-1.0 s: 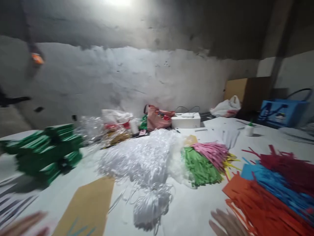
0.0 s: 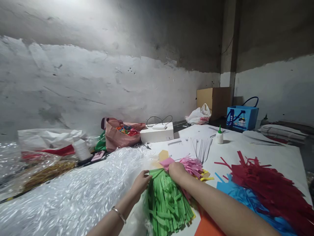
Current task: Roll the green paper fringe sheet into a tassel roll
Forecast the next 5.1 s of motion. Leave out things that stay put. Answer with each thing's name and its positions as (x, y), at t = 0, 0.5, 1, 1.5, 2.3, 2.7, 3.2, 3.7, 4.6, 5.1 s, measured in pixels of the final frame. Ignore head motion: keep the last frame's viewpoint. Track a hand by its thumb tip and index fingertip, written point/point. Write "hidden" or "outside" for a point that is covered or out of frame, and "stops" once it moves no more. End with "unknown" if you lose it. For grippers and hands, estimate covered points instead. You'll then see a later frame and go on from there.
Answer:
pink paper fringe stack: (196, 163) (210, 152) (222, 177) stops
green paper fringe stack: (168, 200) (168, 200) (169, 200) (168, 205) (169, 206) stops
left hand: (152, 173)/(151, 172) (152, 174)/(151, 173) (156, 169)/(157, 173) (155, 173)/(158, 175) (156, 175)/(158, 176) (157, 175)/(158, 176) stops

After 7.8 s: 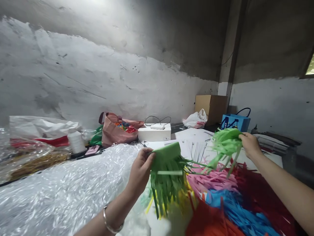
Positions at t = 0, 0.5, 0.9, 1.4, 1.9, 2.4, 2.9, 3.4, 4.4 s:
green paper fringe stack: (168, 176) (163, 191) (166, 193) stops
green paper fringe sheet: (227, 144) (262, 146) (226, 192) hidden hidden hidden hidden hidden hidden
left hand: (154, 153)/(152, 153) (151, 161)/(147, 162) (218, 200)/(201, 159) unknown
right hand: (237, 132)/(237, 134) (274, 126)/(270, 130) (235, 183)/(222, 178) unknown

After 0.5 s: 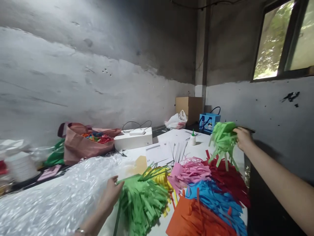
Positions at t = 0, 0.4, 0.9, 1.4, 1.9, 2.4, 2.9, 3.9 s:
green paper fringe sheet: (224, 139) (189, 184) hidden hidden hidden hidden hidden hidden
left hand: (128, 172)/(124, 174) (181, 194)/(169, 160) unknown
right hand: (230, 122)/(228, 125) (195, 175)/(186, 174) unknown

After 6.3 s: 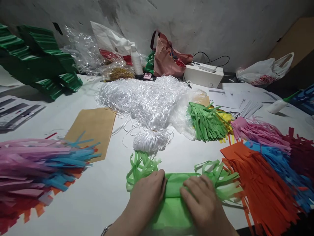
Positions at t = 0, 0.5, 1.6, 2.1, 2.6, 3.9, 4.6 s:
left hand: (160, 178)/(161, 186) (169, 195)/(174, 195) (162, 180)/(160, 189) (170, 190)/(173, 195) (162, 191)/(164, 197) (166, 195)/(166, 200) (162, 186)/(165, 193)
right hand: (191, 191)/(181, 188) (185, 196)/(180, 200) (198, 178)/(194, 181) (183, 196)/(178, 197) (197, 193)/(191, 194) (197, 205)/(186, 199) (196, 191)/(188, 192)

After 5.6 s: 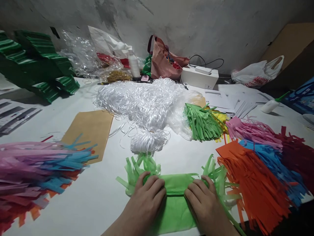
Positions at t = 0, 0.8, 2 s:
green paper fringe sheet: (175, 195) (176, 194) (186, 178)
left hand: (165, 189)/(166, 195) (161, 185)/(164, 191) (167, 198)/(180, 186)
right hand: (191, 194)/(184, 197) (190, 186)/(187, 192) (222, 136)/(218, 137)

